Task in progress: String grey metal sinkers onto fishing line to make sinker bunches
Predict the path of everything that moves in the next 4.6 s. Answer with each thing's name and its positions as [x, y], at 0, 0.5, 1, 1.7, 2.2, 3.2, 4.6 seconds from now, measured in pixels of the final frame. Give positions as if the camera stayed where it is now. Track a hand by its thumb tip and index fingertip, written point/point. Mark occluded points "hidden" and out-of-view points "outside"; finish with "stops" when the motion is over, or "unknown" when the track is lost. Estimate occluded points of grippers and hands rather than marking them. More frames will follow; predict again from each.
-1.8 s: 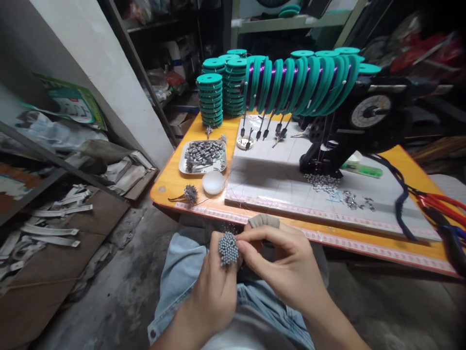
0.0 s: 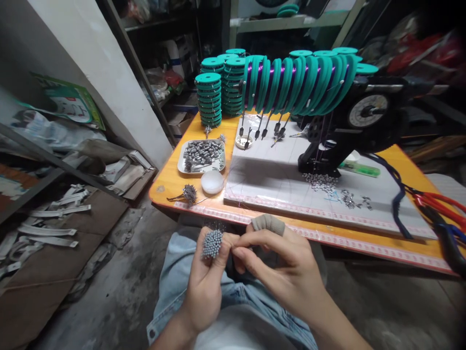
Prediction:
bunch of grey metal sinkers: [212, 244] [231, 253] [229, 253] [206, 231] [215, 232] [213, 229] [167, 236]
left hand: [226, 241]/[229, 250] [235, 258]/[228, 240] [231, 261]/[232, 240] [222, 230]/[219, 263] [231, 233]/[226, 252] [232, 230]/[222, 262] [199, 228]/[198, 247]
right hand: [240, 247]/[235, 247] [241, 242]/[235, 246] [238, 246]/[235, 252] [244, 243]/[239, 244] [246, 246]/[237, 243] [246, 246]/[238, 242] [255, 249]/[255, 258]

